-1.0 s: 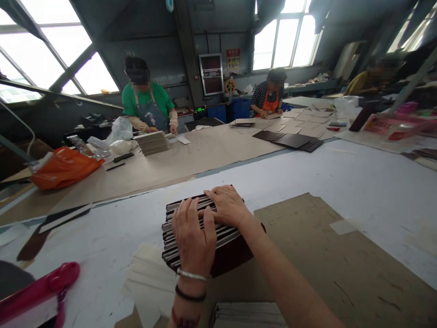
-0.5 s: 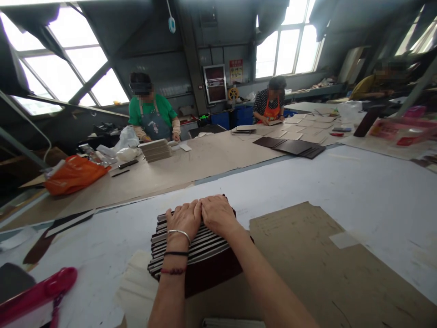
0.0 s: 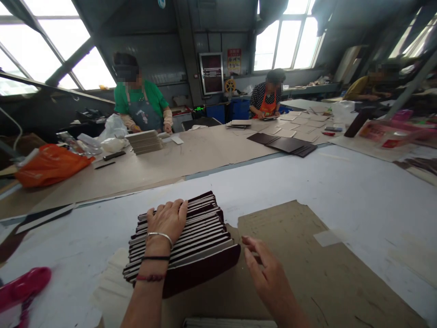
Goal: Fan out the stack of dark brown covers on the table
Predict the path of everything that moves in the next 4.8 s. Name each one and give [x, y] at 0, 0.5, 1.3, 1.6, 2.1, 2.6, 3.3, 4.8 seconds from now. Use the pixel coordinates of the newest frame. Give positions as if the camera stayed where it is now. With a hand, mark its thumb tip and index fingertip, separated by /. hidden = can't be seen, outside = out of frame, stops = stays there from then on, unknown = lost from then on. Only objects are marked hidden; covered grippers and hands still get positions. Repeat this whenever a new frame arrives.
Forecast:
right hand: [250, 252]/[243, 241] [233, 263]/[235, 253] [227, 259]/[231, 249] [227, 262]/[229, 255] [221, 257]/[222, 231] [221, 256]/[224, 231] [221, 252]/[224, 236] [221, 257]/[223, 214]

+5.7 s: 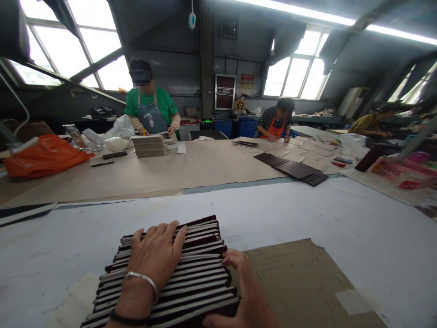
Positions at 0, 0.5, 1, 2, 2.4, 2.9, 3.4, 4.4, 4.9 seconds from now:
stack of dark brown covers: [168, 275] [166, 278] [166, 277] [169, 268] stops
right hand: [214, 319]/[223, 259] [206, 324]/[220, 246] [208, 317]/[221, 250] [220, 263]/[220, 240] [222, 263]/[222, 244] [222, 265]/[222, 242] [216, 261]/[218, 231] [217, 263]/[217, 235] [213, 253]/[212, 231]

